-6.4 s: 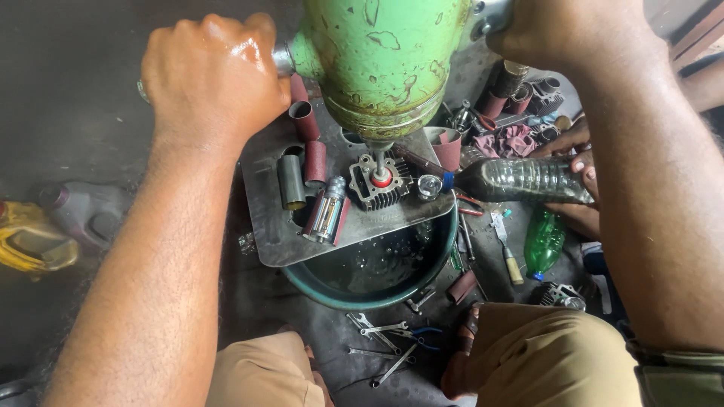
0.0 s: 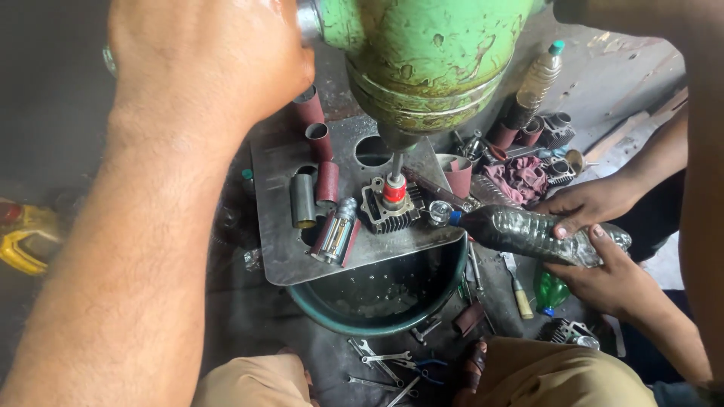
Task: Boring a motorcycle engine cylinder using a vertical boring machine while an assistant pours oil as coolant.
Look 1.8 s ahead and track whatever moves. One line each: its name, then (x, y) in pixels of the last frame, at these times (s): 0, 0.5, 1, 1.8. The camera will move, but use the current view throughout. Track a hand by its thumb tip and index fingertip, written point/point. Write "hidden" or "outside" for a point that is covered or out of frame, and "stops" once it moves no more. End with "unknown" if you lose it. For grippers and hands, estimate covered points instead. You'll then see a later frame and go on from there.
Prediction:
green two-handled boring machine: (424, 62) (429, 57) (414, 65) (410, 72)
left hand: (276, 41)/(268, 18) (289, 37)/(266, 9) (276, 52)/(266, 25) (299, 72)/(273, 60)
right hand: (599, 239)/(556, 244) (587, 123)/(577, 104) (540, 25)/(553, 1) (534, 55)/(560, 10)

